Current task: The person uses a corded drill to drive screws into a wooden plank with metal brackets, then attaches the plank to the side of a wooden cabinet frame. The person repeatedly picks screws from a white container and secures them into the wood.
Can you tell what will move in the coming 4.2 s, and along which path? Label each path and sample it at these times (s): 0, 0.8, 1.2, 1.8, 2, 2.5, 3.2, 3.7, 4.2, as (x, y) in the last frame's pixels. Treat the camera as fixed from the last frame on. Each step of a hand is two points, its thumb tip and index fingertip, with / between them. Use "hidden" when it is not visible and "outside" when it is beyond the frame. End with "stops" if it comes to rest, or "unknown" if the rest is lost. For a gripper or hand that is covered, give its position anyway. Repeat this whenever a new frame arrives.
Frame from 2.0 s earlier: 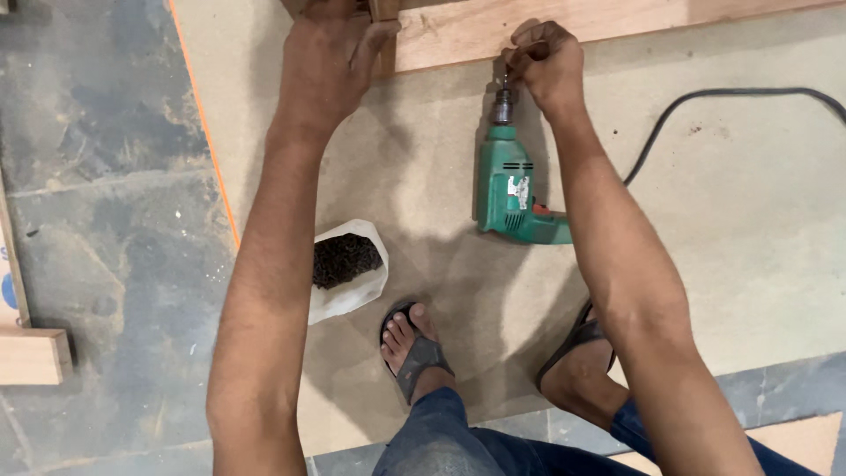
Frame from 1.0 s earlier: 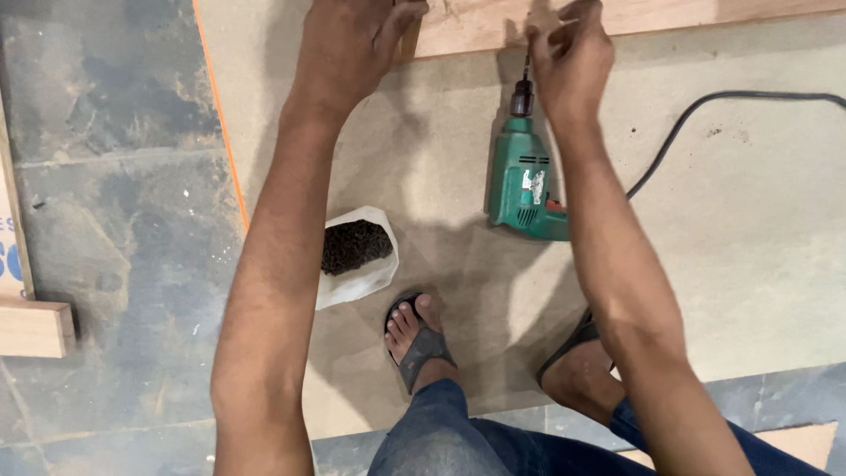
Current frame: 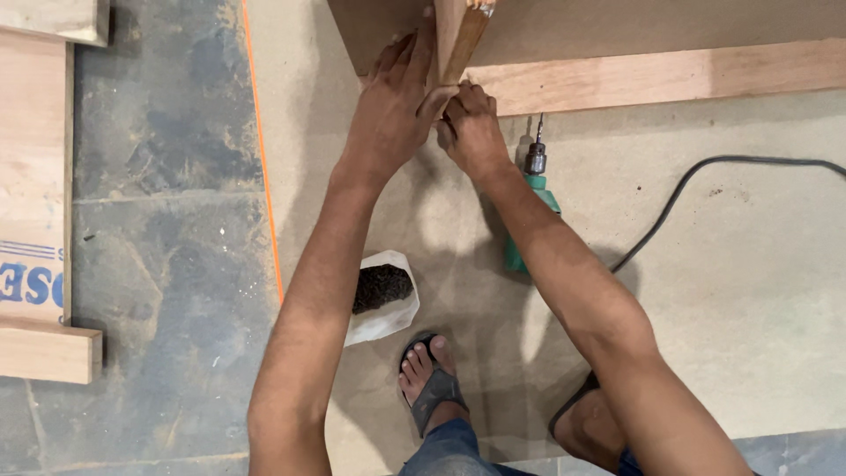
left hand: (459, 93)/(424, 19) (453, 86)/(442, 43) (454, 81)/(433, 9) (476, 82)/(448, 14) (480, 81)/(450, 11) (471, 74)/(451, 24) (473, 79)/(448, 22) (461, 90)/(463, 59) (478, 84)/(460, 39)
right hand: (442, 128)/(447, 106) (445, 126)/(445, 95) (440, 112)/(442, 107) (449, 106)/(456, 102) (451, 114)/(457, 101) (455, 122)/(462, 95) (458, 125)/(464, 93) (450, 121)/(453, 98) (455, 131)/(461, 97)

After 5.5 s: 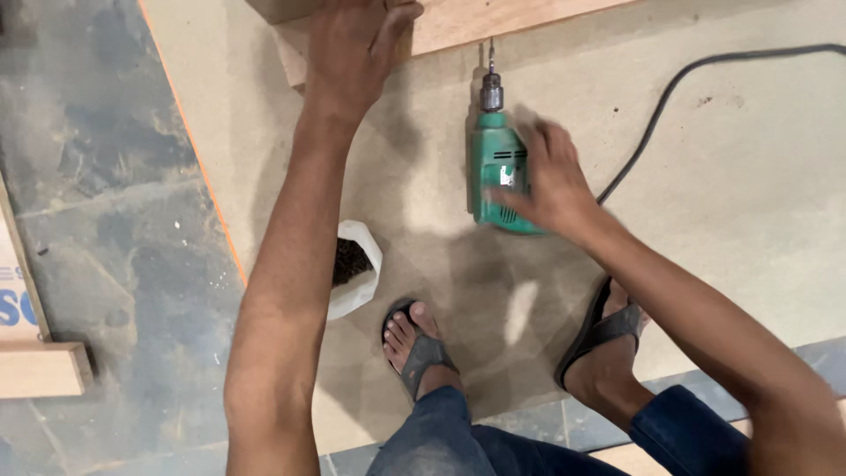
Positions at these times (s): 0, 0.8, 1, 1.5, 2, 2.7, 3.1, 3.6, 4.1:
green corded drill: (501, 175) (492, 157) (482, 148) (478, 145) (479, 139) (472, 134) (473, 130) (471, 127) (469, 124)
left hand: (414, 10)/(399, 2) (391, 9)/outside (388, 18)/outside (403, 11)/outside outside outside (408, 2)/outside (403, 18)/outside (412, 18)/outside
right hand: (491, 196)/(524, 127) (513, 204)/(527, 166) (507, 196)/(520, 155) (503, 186)/(519, 151) (494, 186)/(509, 139) (492, 187)/(502, 134) stops

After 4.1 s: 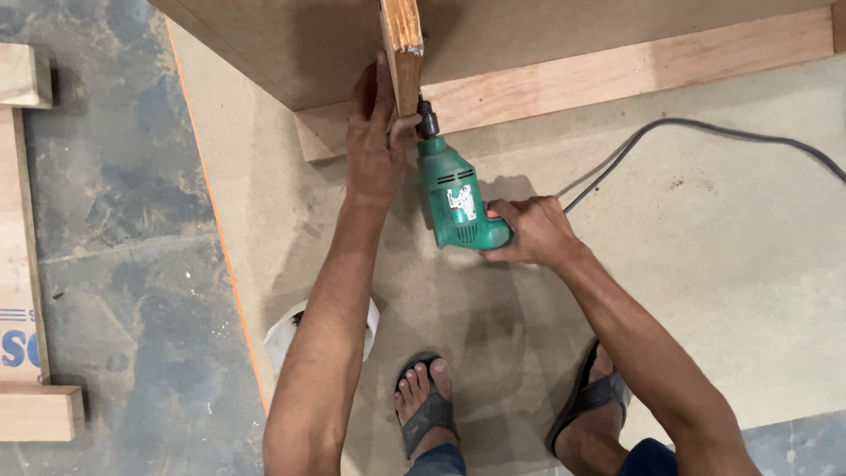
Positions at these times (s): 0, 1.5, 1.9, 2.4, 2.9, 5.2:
green corded drill: (451, 197) (463, 246) (460, 251) (454, 248) (443, 260) (434, 205)
left hand: (411, 116)/(385, 57) (357, 313)/(350, 306) (342, 300)/(344, 292) (332, 201)/(343, 199) (374, 143)/(382, 153) unknown
right hand: (485, 248)/(493, 207) (496, 292)/(505, 251) (498, 296)/(501, 254) (483, 306)/(499, 260) (480, 306)/(484, 260) (455, 251)/(476, 221)

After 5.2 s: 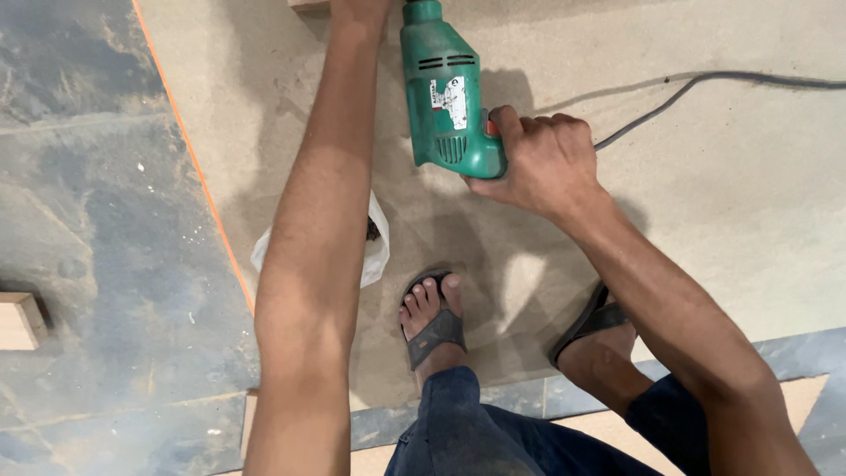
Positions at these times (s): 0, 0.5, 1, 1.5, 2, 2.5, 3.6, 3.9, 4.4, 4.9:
green corded drill: (446, 99) (434, 96) (428, 91) (424, 84) (417, 81) (507, 140) (507, 56) (503, 56) (501, 63) (482, 141)
right hand: (473, 167)/(506, 125) (472, 175)/(504, 131) (464, 169)/(492, 135) (466, 162)/(488, 130) (449, 177)/(476, 130) (541, 215)/(579, 154) (536, 137)/(580, 89) (537, 131)/(582, 89) (535, 141)/(572, 87) (512, 198)/(534, 146)

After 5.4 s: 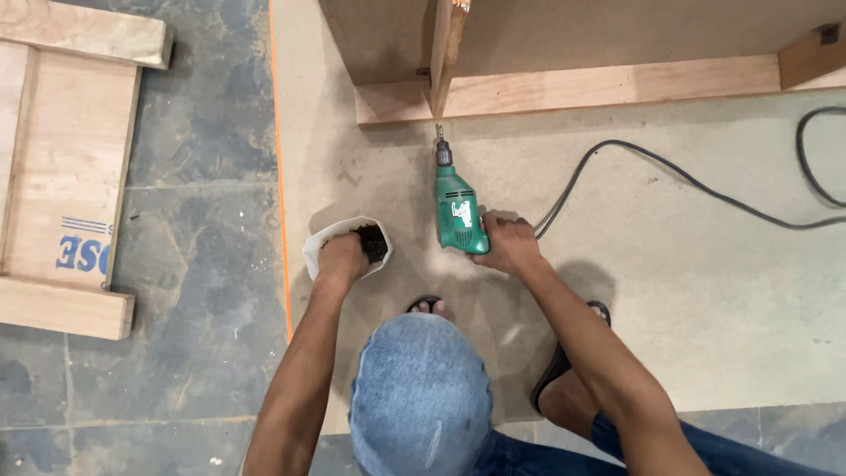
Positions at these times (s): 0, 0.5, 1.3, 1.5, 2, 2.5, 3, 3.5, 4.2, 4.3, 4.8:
green corded drill: (457, 212) (461, 204) (461, 204) (461, 204) (464, 219) (457, 223) (470, 213) (506, 171) (510, 116) (504, 113) (505, 106)
black screw: hidden hidden hidden hidden hidden (405, 116) (419, 101) (497, 37) hidden hidden hidden
left hand: (358, 258)/(355, 251) (363, 233)/(365, 230) (390, 179)/(391, 176) (406, 165)/(408, 169) (391, 123)/(400, 138) (396, 98)/(408, 118) (416, 82)/(415, 102) (482, 47)/(483, 57) (466, 27)/outside (468, 25)/outside (474, 31)/(431, 4)
right hand: (474, 258)/(490, 217) (497, 28)/outside (478, 102)/(493, 72) (466, 224)/(487, 174) (483, 271)/(498, 233) (487, 277)/(498, 243) (481, 278)/(492, 231) (481, 237)/(530, 176) (491, 199)/(531, 125) (489, 195)/(528, 120) (491, 190)/(526, 113)

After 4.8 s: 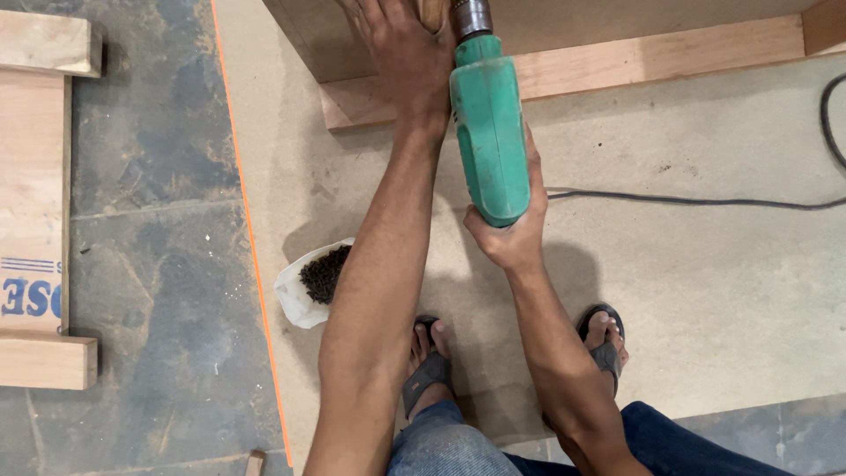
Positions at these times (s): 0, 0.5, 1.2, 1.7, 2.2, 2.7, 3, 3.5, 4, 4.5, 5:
green corded drill: (489, 128) (485, 129) (482, 128) (481, 124) (479, 126) (477, 108) (486, 130) (500, 196) (488, 206) (434, 244) (428, 247)
left hand: (450, 9)/outside (448, 7)/outside (442, 11)/outside (444, 14)/outside (444, 19)/outside (438, 13)/outside (402, 136)/(383, 131) (334, 277)/(333, 274) (334, 268)/(332, 268) (330, 141)/(335, 127) (319, 133)/(339, 131)
right hand: (479, 212)/(518, 122) (482, 212)/(517, 119) (479, 213)/(517, 119) (477, 210)/(518, 119) (472, 210)/(516, 120) (476, 194)/(520, 103) (484, 213)/(529, 132) (498, 255)/(499, 222) (494, 267)/(498, 234) (464, 295)/(459, 244) (458, 300)/(459, 219)

